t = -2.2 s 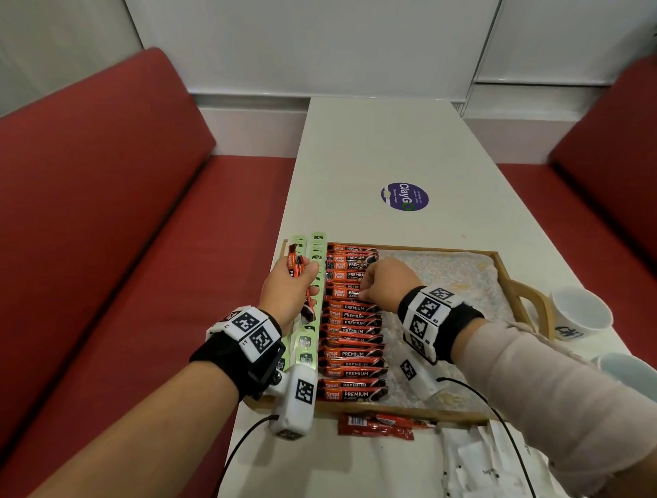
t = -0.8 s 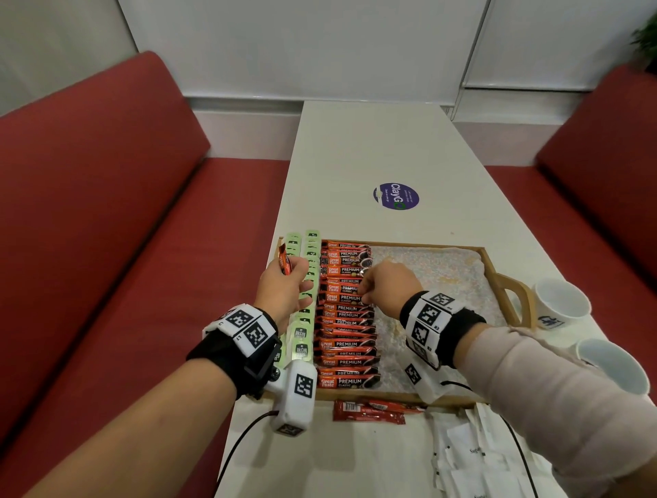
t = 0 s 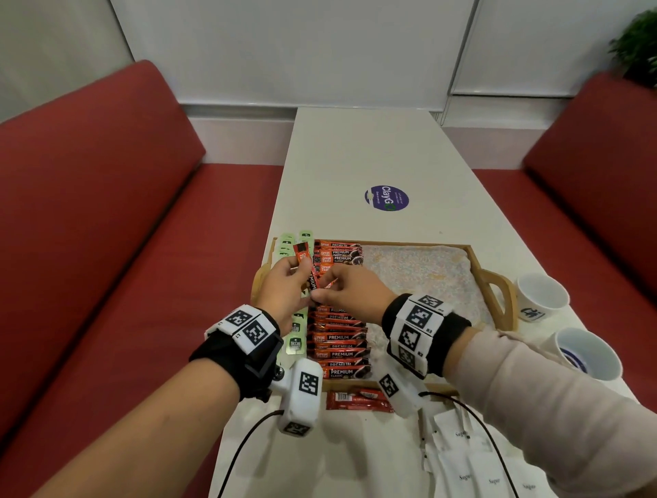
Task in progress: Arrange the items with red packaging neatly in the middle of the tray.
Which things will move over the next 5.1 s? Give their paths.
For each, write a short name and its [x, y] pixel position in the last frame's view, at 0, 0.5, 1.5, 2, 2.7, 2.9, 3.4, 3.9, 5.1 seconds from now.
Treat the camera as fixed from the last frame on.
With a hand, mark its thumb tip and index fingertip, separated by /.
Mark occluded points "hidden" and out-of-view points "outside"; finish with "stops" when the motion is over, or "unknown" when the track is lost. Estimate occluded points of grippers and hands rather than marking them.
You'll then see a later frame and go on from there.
red coffee stick: [306, 264] [335, 279] [339, 287] hidden hidden hidden hidden hidden hidden
red coffee stick: [359, 405] [359, 405] [359, 405] [359, 405] [360, 428] [357, 432] [330, 359] [298, 287] [330, 316]
red coffee stick: [372, 394] [372, 394] [372, 394] [372, 394] [376, 407] [378, 412] [366, 410] [348, 314] hidden
left hand: [307, 255]/[313, 260] [313, 276]/[313, 279] [327, 309]/[315, 298] [351, 378]/[353, 373] [348, 429]/[355, 409] [349, 429]/[353, 418] [317, 363]/[317, 376] [281, 297]/[291, 290] [311, 317]/[311, 304]
right hand: [310, 291]/[320, 287] [355, 287]/[355, 289] [354, 307]/[362, 302] [393, 378]/[387, 379] [403, 399]/[399, 398] [404, 405]/[401, 404] [388, 416]/[388, 408] [370, 318]/[361, 313] [346, 322]/[347, 305]

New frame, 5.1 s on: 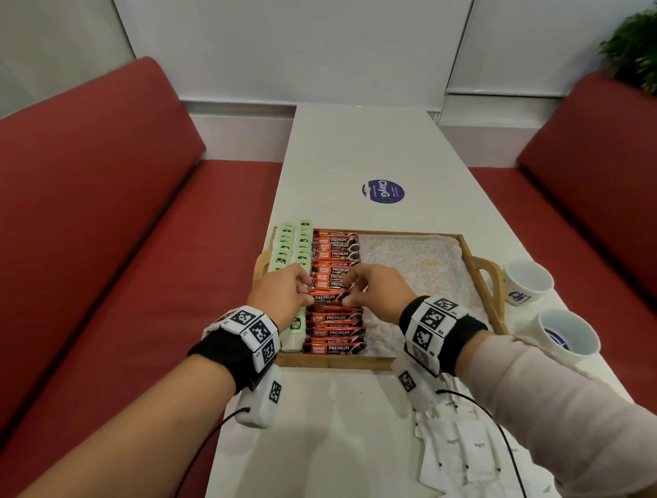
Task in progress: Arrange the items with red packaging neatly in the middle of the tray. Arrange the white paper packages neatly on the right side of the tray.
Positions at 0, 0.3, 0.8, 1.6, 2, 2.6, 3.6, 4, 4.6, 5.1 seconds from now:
red coffee stick: [328, 296] [338, 307] [336, 311] [341, 316] hidden hidden hidden hidden hidden hidden
bunch of white sugar packets: [462, 452] [462, 452] [462, 452] [462, 452] [462, 452] [462, 452] [452, 440] [403, 413] [382, 406] [389, 406]
left hand: [310, 297]/[310, 285] [321, 307]/[324, 294] [318, 313]/[321, 294] [348, 296]/[336, 287] [383, 325]/[376, 321] [440, 400]/[440, 393] outside/[440, 465] outside/[388, 436] [391, 483]/[359, 414] [391, 483]/[361, 410]
right hand: [343, 302]/[344, 286] [355, 308]/[354, 300] [353, 307]/[354, 300] [370, 298]/[377, 296] [410, 329]/[413, 325] [494, 419]/[496, 411] outside/[522, 483] [404, 486]/[439, 458] [391, 469]/[422, 422] outside/[527, 454]

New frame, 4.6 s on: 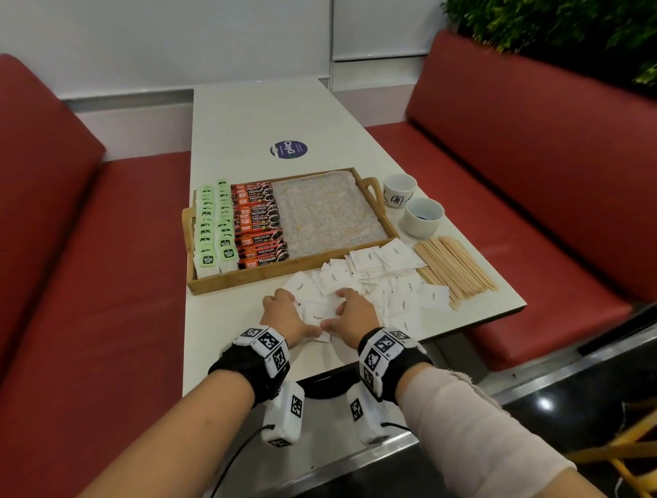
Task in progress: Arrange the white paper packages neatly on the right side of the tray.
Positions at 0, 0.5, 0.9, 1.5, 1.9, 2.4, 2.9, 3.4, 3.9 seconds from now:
bunch of white sugar packets: [317, 306] [323, 304] [346, 308] [333, 308] [324, 307] [308, 298] [303, 293] [298, 297] [297, 269]
white sugar packet: hidden hidden hidden hidden hidden hidden hidden [308, 276] [316, 253]
left hand: [321, 331]/[292, 300] [321, 331]/[293, 297] [324, 325]/[301, 298] [329, 327]/[318, 308] [317, 321]/[313, 297] [317, 301]/[315, 294] [306, 292]/[306, 280] [305, 296]/[307, 280] [308, 269]/[304, 255]
right hand: [320, 323]/[338, 293] [398, 335]/[405, 287] [373, 334]/[392, 294] [340, 331]/[355, 298] [328, 327]/[340, 302] [308, 317]/[323, 287] [315, 288]/[318, 273] [312, 280]/[312, 257] [318, 260]/[327, 259]

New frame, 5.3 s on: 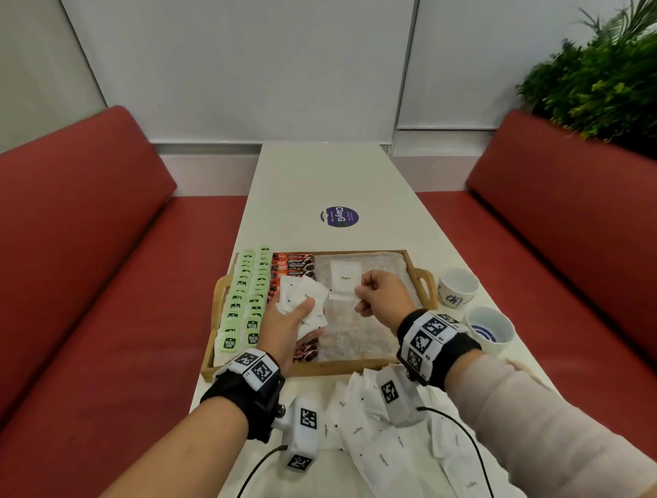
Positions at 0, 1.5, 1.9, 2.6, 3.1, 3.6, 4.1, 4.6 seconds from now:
bunch of white sugar packets: [304, 302] [291, 266] [293, 261] [289, 261] [286, 263] [287, 264] [287, 260] [287, 258]
white sugar packet: [346, 277] [316, 246] [313, 241] [306, 228] stops
white sugar packet: hidden hidden [298, 233] [320, 231] [314, 248] [315, 249] [307, 236] [307, 236]
left hand: [311, 300]/[306, 287] [299, 264]/[295, 257] [306, 260]/[299, 251] [287, 253]/[288, 246] [284, 255]/[284, 250] [286, 255]/[287, 250] [290, 252]/[287, 248] [293, 254]/[287, 247]
right hand: [360, 289]/[360, 289] [332, 260]/[335, 262] [305, 257]/[316, 260] [334, 240]/[339, 243] [332, 262]/[332, 258] [330, 261]/[334, 256] [305, 236]/[313, 253] [317, 236]/[325, 232]

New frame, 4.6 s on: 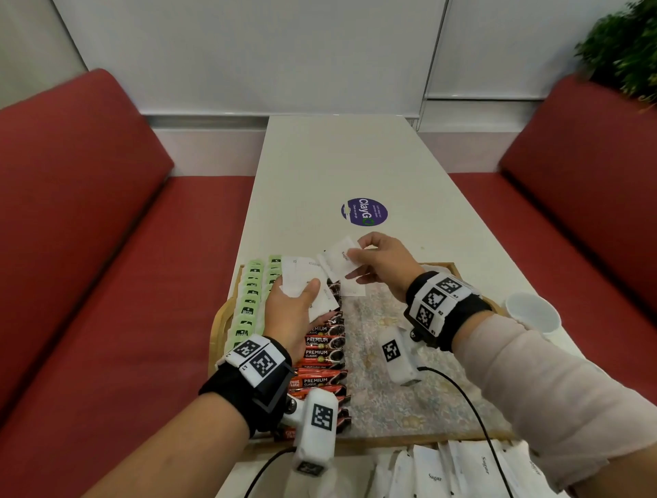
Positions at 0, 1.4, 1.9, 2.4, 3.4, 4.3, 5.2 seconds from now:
white sugar packet: [340, 259] [349, 285] hidden hidden [350, 278] stops
white sugar packet: hidden hidden [333, 309] [345, 294] [357, 269] [352, 291] [352, 289]
left hand: [316, 278]/[308, 267] [304, 279]/[312, 276] [316, 287]/[317, 271] [303, 285]/[301, 269] [298, 279]/[290, 264] [303, 280]/[299, 265] [317, 281]/[314, 264]
right hand: [348, 253]/[359, 249] [351, 265]/[363, 266] [328, 297]/[344, 279] [359, 283]/[353, 281] [372, 282]/[371, 283] [368, 291]/[373, 296] [342, 279]/[348, 276]

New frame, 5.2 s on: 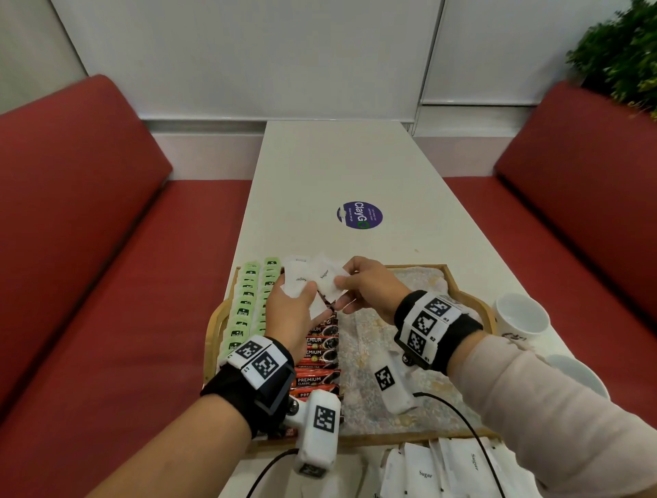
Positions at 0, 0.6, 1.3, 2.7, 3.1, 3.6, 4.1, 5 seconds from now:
white sugar packet: [328, 277] [357, 279] [348, 300] [347, 296] [347, 296] [347, 296] hidden hidden
white sugar packet: hidden hidden hidden [347, 275] [351, 296] [348, 305] stops
white sugar packet: hidden hidden hidden hidden hidden hidden [319, 289] [357, 281]
left hand: [311, 282]/[308, 265] [304, 277]/[301, 265] [305, 278]/[303, 266] [314, 269]/[303, 258] [297, 275]/[297, 263] [292, 284]/[303, 272] [322, 288]/[318, 275] [316, 280]/[313, 264]
right hand: [335, 280]/[341, 278] [368, 283]/[375, 284] [354, 298]/[364, 304] [359, 270]/[364, 277] [363, 296]/[366, 300] [358, 300]/[362, 303] [329, 261]/[324, 261] [367, 284]/[362, 281]

